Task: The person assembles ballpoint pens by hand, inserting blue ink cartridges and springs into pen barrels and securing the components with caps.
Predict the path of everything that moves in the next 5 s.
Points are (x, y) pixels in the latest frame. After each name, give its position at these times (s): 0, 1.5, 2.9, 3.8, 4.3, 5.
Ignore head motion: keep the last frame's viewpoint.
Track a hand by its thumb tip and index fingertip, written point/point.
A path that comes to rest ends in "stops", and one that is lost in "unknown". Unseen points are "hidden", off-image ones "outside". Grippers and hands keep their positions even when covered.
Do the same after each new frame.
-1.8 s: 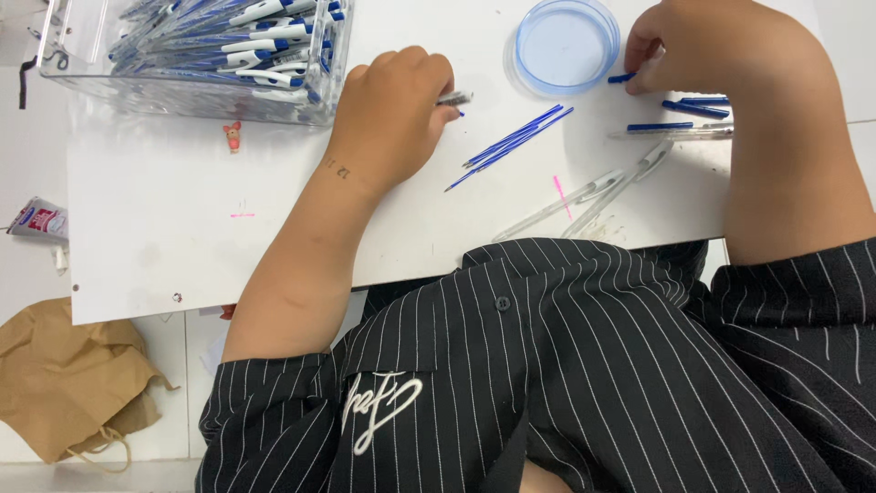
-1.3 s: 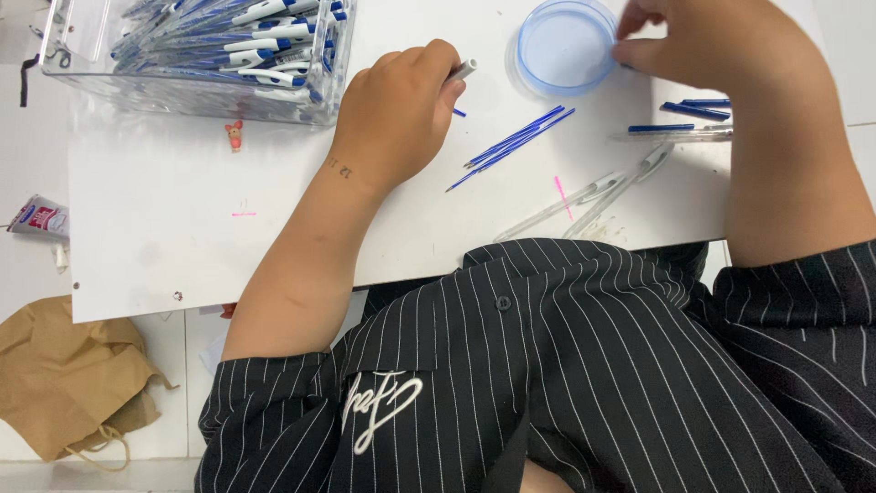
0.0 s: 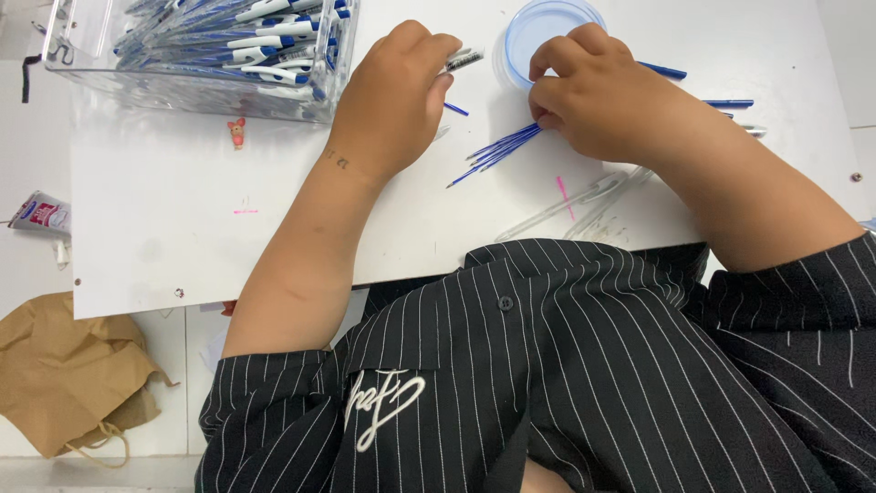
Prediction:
clear pen barrel with white clip: (452, 63) (456, 65) (462, 69) (466, 81) (475, 85) (477, 91)
blue pen cap: (660, 70) hidden (622, 55) (543, 61) (530, 73) (534, 81)
blue ink cartridge: hidden (544, 36) (455, 74) (462, 87) (470, 90) (472, 95)
left hand: (438, 81)/(453, 57) (447, 85)/(460, 60) (472, 81)/(474, 54) (474, 93)/(480, 74) (483, 101)/(485, 75) (485, 110)/(492, 76)
right hand: (545, 114)/(546, 113) (607, 14)/(604, 21) (651, 57)/(644, 68) (571, 41)/(563, 48) (543, 69)/(533, 72) (539, 69)/(536, 70)

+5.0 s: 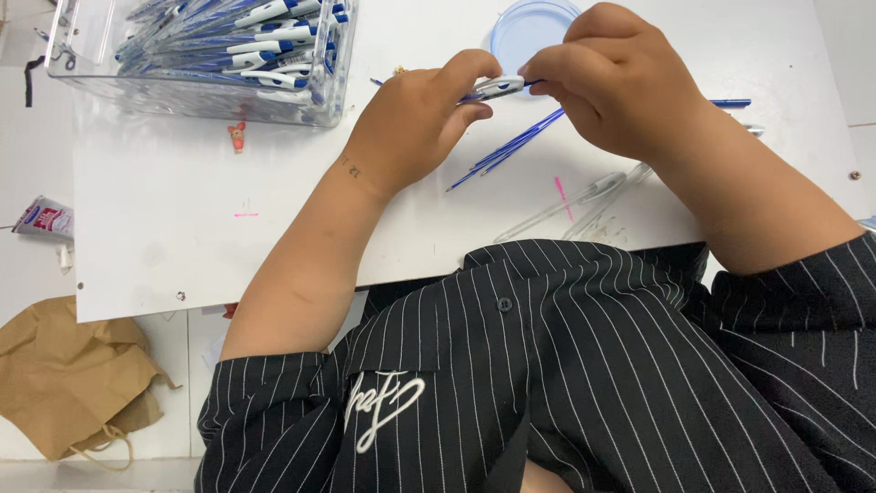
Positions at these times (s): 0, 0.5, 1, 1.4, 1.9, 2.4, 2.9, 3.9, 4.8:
clear pen barrel with white clip: (474, 93) (480, 102) (471, 91) (472, 88) (482, 93) (486, 82) (486, 81) (490, 85) hidden
left hand: (483, 112)/(489, 79) (486, 119)/(492, 79) (483, 106)/(488, 55) (481, 99)/(482, 61) (495, 106)/(482, 79) (479, 97)/(475, 90) (478, 98)/(476, 89) (483, 104)/(472, 97) (362, 21)/outside
right hand: (535, 71)/(532, 72) (521, 101)/(521, 76) (535, 79)/(533, 75) (538, 66)/(541, 73) (546, 68)/(551, 80) (561, 46)/(561, 77) (558, 49)/(559, 54) (565, 43)/(564, 66) unknown

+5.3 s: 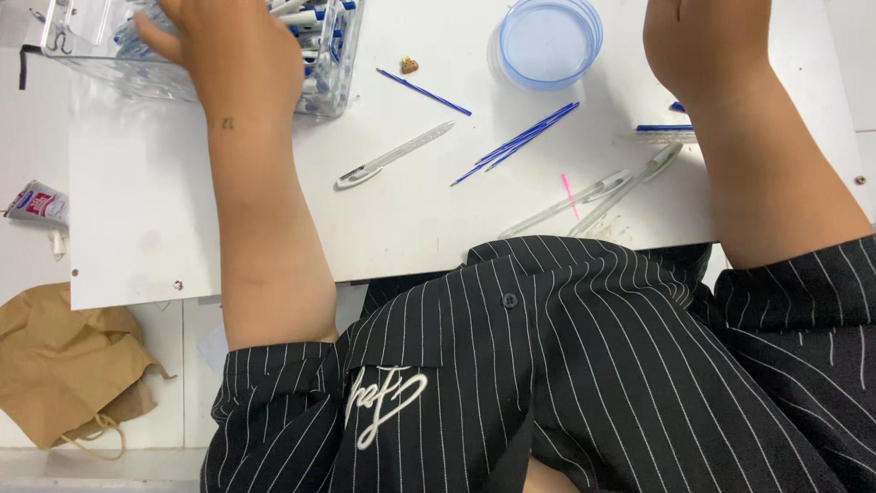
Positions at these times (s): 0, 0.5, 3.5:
clear pen barrel with white clip: (394, 156) (428, 138) (492, 55)
left hand: (237, 25)/outside (428, 145)/(412, 135) (459, 88)/(438, 94)

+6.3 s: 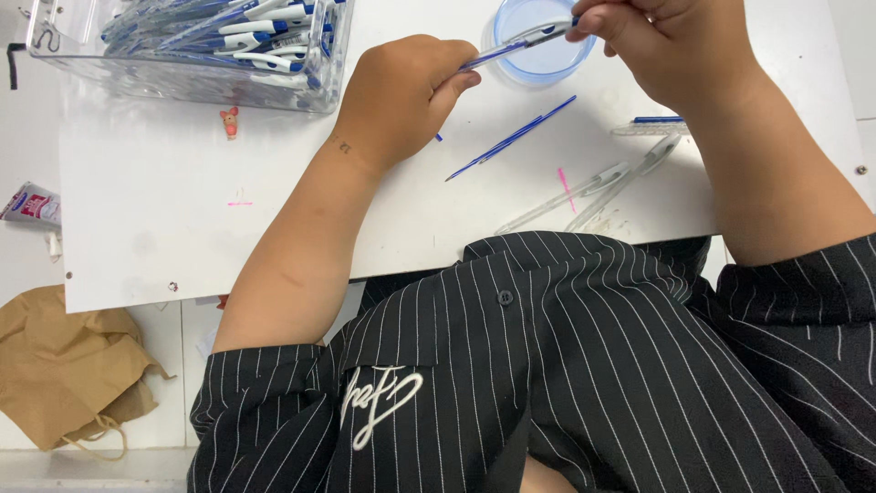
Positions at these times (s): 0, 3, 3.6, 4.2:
clear pen barrel with white clip: (657, 130) (657, 130) (607, 105) (552, 78)
left hand: (466, 77)/(460, 84) (368, 40)/(396, 21) (418, 104)/(447, 116) (488, 91)/(537, 55)
right hand: (587, 8)/(576, 28) (742, 78)/(744, 53) (614, 112)/(613, 116) (602, 9)/outside

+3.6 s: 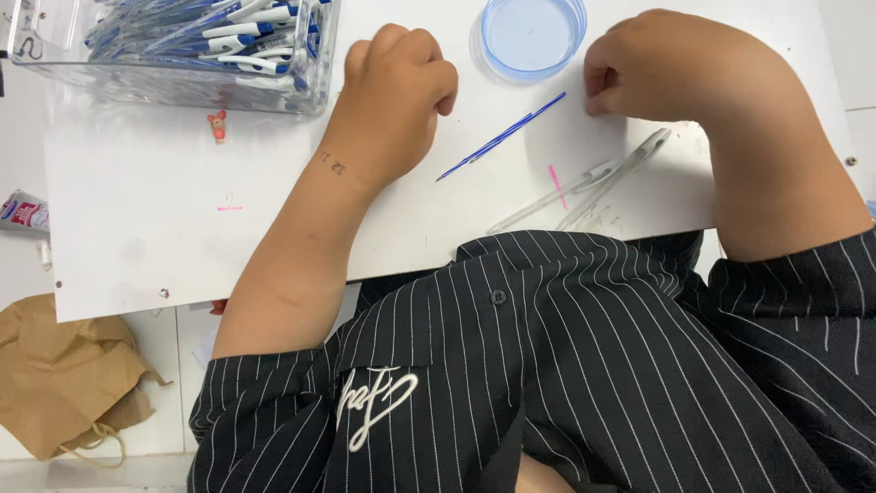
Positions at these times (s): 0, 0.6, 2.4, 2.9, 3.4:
clear pen barrel with white clip: (602, 97) (536, 71) (444, 44) (466, 50) (477, 66)
left hand: (406, 101)/(436, 112) (475, 85)/(523, 48) (452, 58)/(458, 40) (462, 68)/(474, 50) (475, 80)/(489, 53)
right hand: (603, 104)/(602, 108) outside unknown

